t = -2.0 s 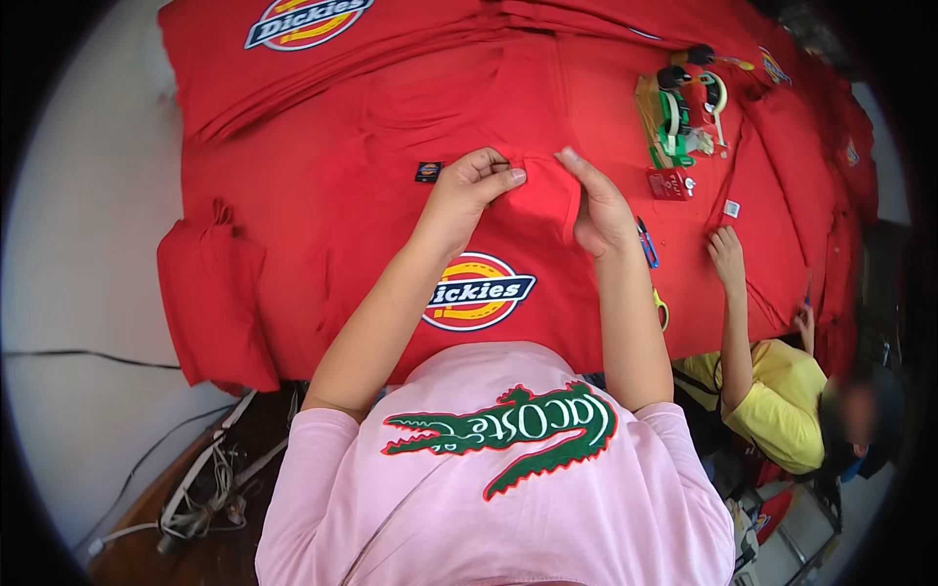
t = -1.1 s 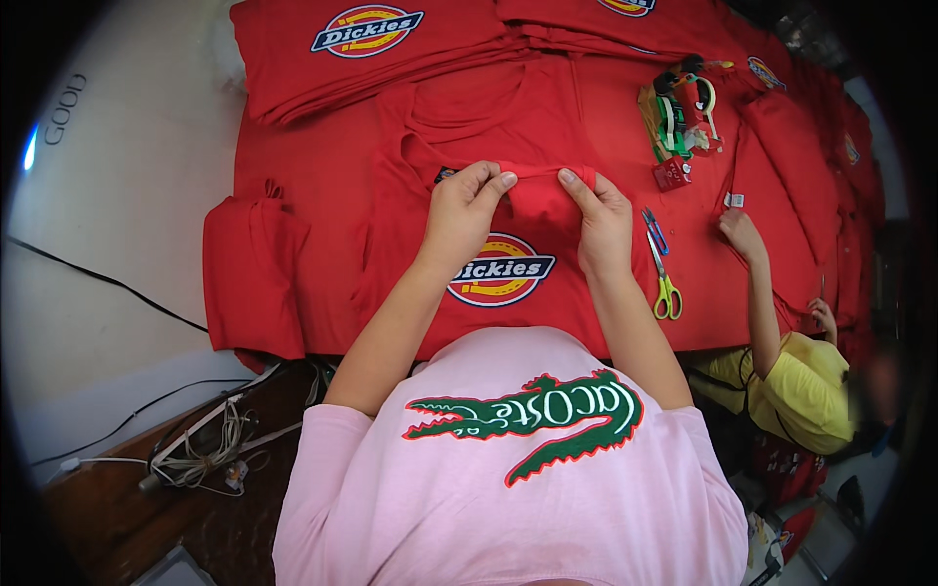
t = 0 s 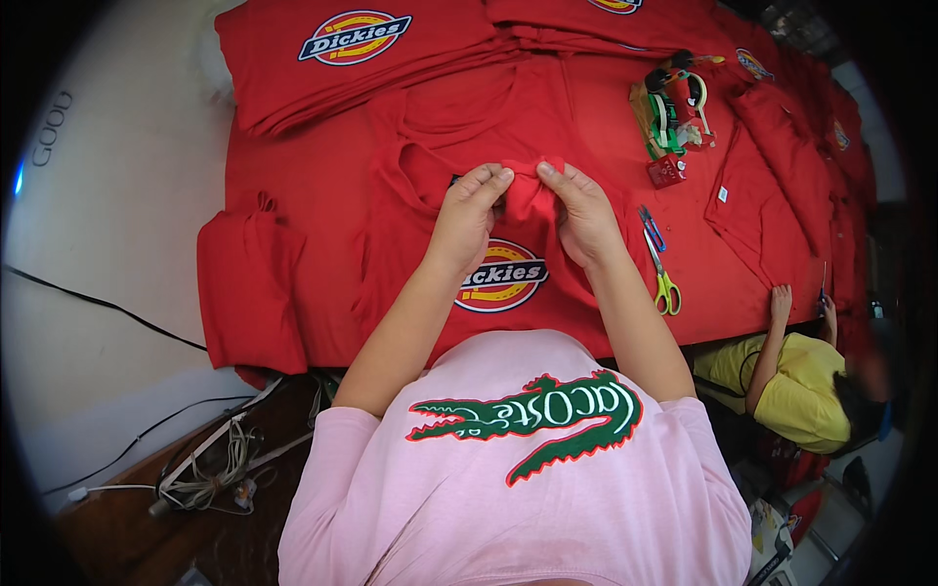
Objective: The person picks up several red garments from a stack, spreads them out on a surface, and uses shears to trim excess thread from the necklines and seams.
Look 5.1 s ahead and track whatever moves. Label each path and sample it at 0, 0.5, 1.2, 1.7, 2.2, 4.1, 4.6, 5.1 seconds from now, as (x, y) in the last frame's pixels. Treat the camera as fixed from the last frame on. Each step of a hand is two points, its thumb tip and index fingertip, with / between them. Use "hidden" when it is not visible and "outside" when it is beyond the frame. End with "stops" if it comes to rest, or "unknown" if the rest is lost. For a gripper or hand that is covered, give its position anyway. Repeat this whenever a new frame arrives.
red Dickies tank top: (498, 267) (500, 264) (505, 259) (497, 268) (493, 265) (477, 261) stops
left hand: (505, 173)/(513, 171) (538, 120)/(552, 126) (554, 148)/(512, 152) (511, 121)/(512, 131) (364, 170)/(373, 171) (377, 142)/(397, 146) stops
right hand: (545, 167)/(532, 159) (576, 198)/(556, 200) (608, 284)/(624, 284) (618, 278)/(637, 281) (584, 152)/(588, 157) (431, 133)/(424, 128) (466, 91)/(472, 92) (634, 155)/(633, 156)

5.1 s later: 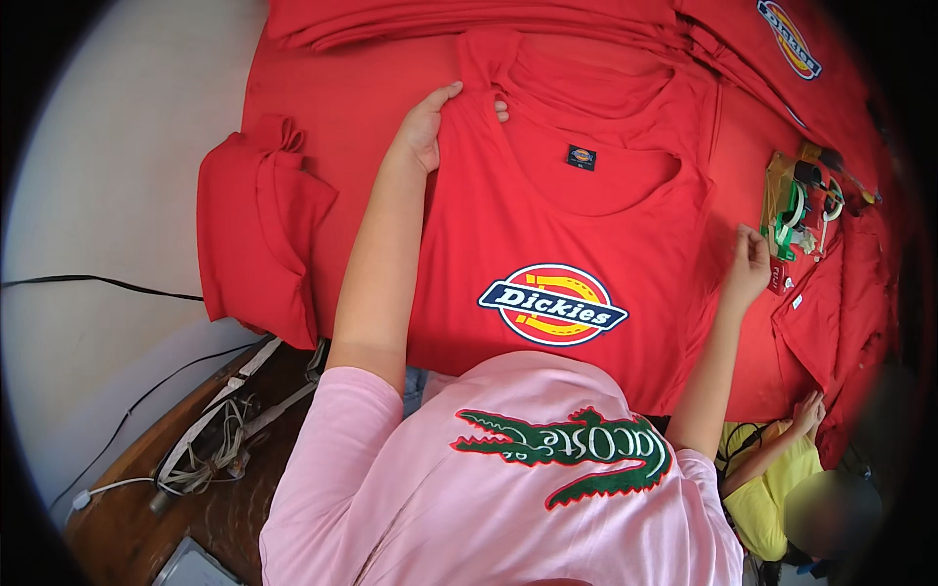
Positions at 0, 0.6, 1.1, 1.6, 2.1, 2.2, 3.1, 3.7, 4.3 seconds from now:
red Dickies tank top: (548, 287) (551, 301) (586, 351) (612, 373) (591, 365) (583, 361) (579, 364) (584, 351) (541, 331)
blue thread snips: (726, 310) (726, 310) (726, 310) (726, 310) (737, 299) (701, 327) (635, 361) (755, 319) (740, 329)
left hand: (463, 88)/(491, 97) (513, 181)/(517, 159) (613, 306)/(623, 274) (623, 339)/(621, 326) (611, 320)/(612, 293) (604, 315)/(605, 289) (610, 315)/(613, 294) (538, 233)/(574, 230) (476, 294)/(590, 318)
right hand: (745, 229)/(742, 226) (543, 174)/(545, 158) (630, 308)/(624, 311) (695, 288)/(699, 283) (733, 295)/(734, 285) (704, 310)/(699, 297) (625, 347)/(607, 344) (747, 309)/(753, 311) (656, 201)/(674, 195)

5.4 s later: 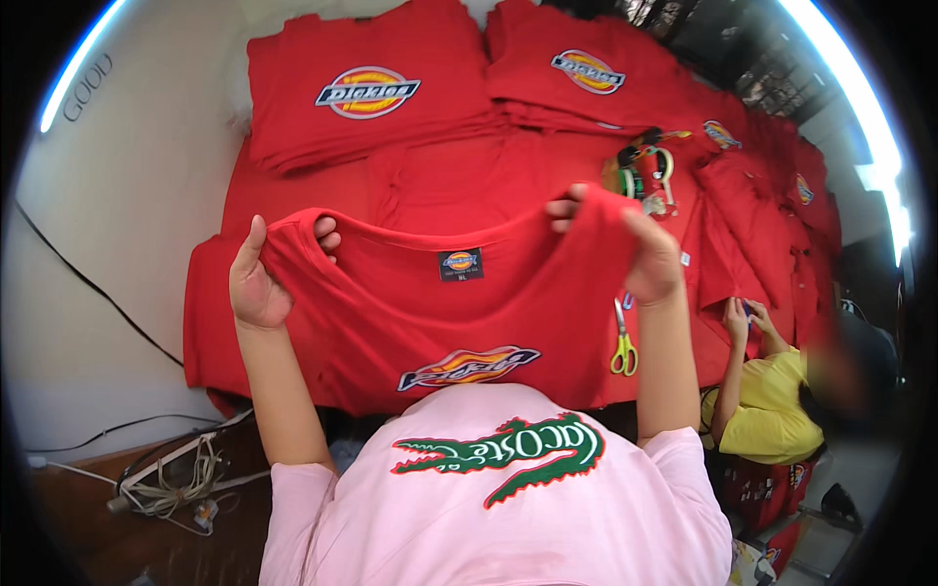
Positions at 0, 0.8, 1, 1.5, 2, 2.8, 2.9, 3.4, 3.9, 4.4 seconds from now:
red Dickies tank top: (466, 349) (452, 348) (425, 355) (469, 345) (441, 317) (452, 318) (463, 333) (461, 312) (464, 317) (466, 321)
left hand: (250, 221)/(311, 211) (282, 220)/(340, 224) (280, 210)/(344, 212) (220, 201)/(337, 178) (491, 371)/(494, 283) (490, 359)/(495, 282) (369, 310)/(442, 243) (299, 172)/(373, 179) (336, 209)/(353, 219) unknown
right hand: (616, 212)/(568, 193) (629, 268)/(601, 255) (589, 312)/(530, 310) (694, 184)/(600, 183) (538, 341)/(472, 282) (526, 301)/(505, 262) (568, 248)/(538, 221) (559, 175)/(540, 182) (559, 202)/(558, 209) (505, 266)/(527, 223)

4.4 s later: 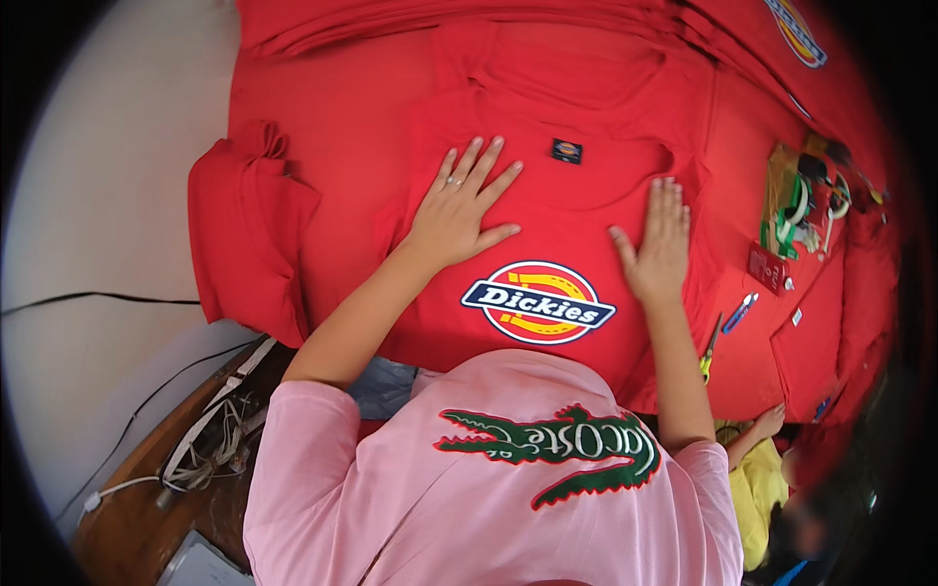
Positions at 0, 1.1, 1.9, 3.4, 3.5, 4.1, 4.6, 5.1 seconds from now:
red Dickies tank top: (539, 281) (539, 281) (538, 254) (555, 132) (538, 136) hidden outside outside
right hand: (612, 226)/(659, 181) (544, 338)/(547, 297) (657, 355)/(668, 338) unknown

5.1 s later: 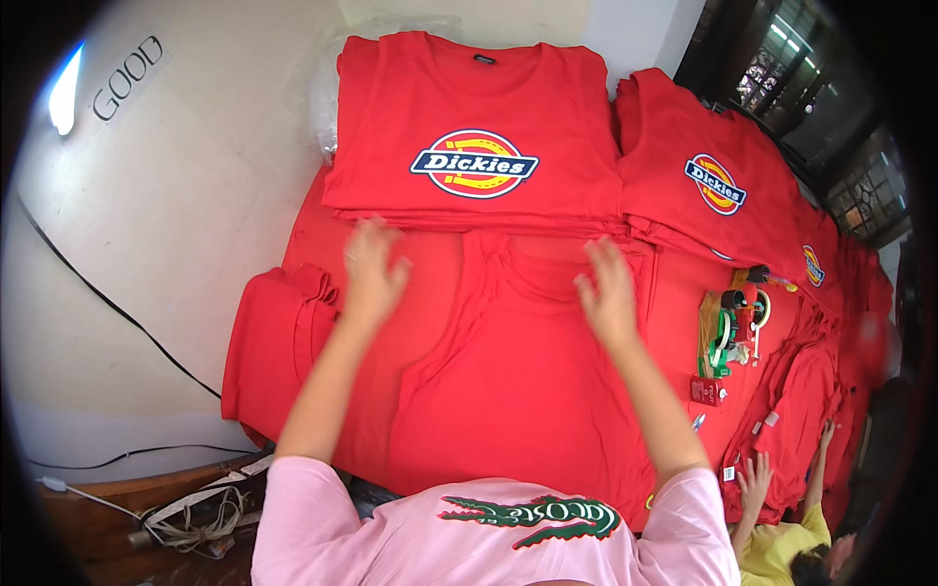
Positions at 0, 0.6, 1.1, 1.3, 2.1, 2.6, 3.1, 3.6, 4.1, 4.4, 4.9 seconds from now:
red tank top: (513, 384) (534, 414) (523, 441) (521, 448) (531, 439) (531, 439) (536, 438) (531, 453) (530, 452) (528, 458) (546, 463)
blue thread snips: (698, 422) (698, 422) (698, 422) (698, 422) (698, 422) (698, 422) (698, 422) (698, 422) (692, 416) (707, 416) (648, 494)
left hand: (404, 269)/(396, 239) (397, 448)/(379, 433) (354, 479)/(353, 488) (370, 505)/(364, 505) (494, 424)/(496, 390) (478, 310)/(475, 291) (479, 388)/(481, 385) (424, 482)/(425, 479) (442, 488)/(440, 482) (436, 490)/(428, 479) (547, 499)/(552, 481)
right hand: (579, 285)/(589, 251) (627, 481)/(644, 469) (637, 543)/(642, 543) (610, 555)/(614, 555) (594, 456)/(605, 428) (653, 357)/(665, 339) (647, 373)/(653, 364) (642, 506)/(639, 503) (679, 416)/(697, 411) (708, 412)/(708, 406) (634, 490)/(644, 476)

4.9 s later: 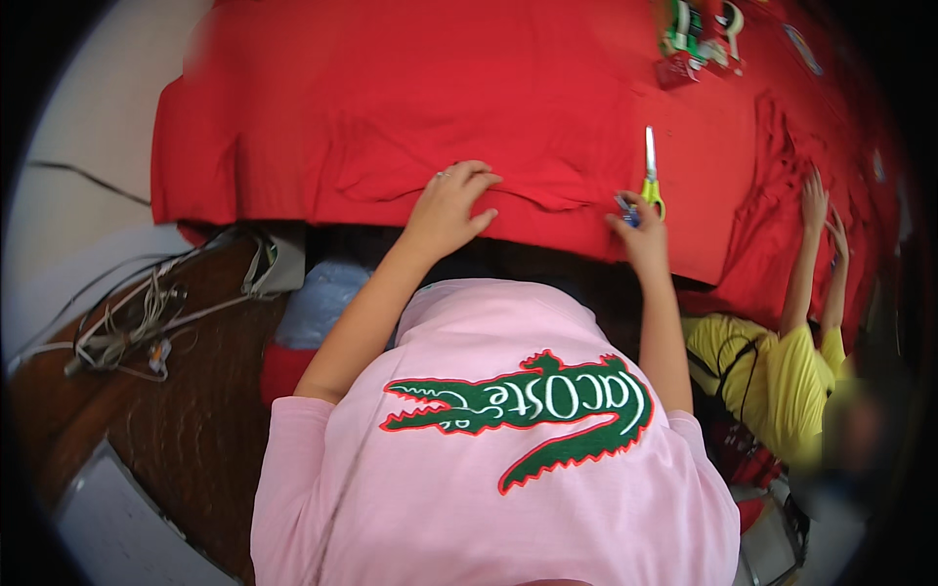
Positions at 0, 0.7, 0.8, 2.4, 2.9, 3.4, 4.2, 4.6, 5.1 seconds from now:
red tank top: (491, 173) (477, 165) (475, 163) (474, 134) (483, 104) (481, 84) (476, 64) (466, 80) (491, 71)
blue thread snips: (629, 211) (627, 238) (626, 234) (642, 215) (704, 140) (683, 171) (680, 176) stops
left hand: (487, 205)/(489, 177) (359, 165)/(338, 115) (363, 175)/(347, 131) (309, 160)/(301, 166) (280, 53)/(275, 46) (302, 153)/(292, 126) (311, 78)/(306, 77) (435, 113)/(436, 105) (401, 81)/(401, 68)
right hand: (612, 213)/(624, 198) (603, 230)/(609, 241) (602, 231)/(607, 241) (620, 209)/(626, 217) (676, 130)/(683, 130) (645, 187)/(657, 160) (664, 126)/(671, 118) (591, 101)/(591, 80) (688, 203)/(699, 197)

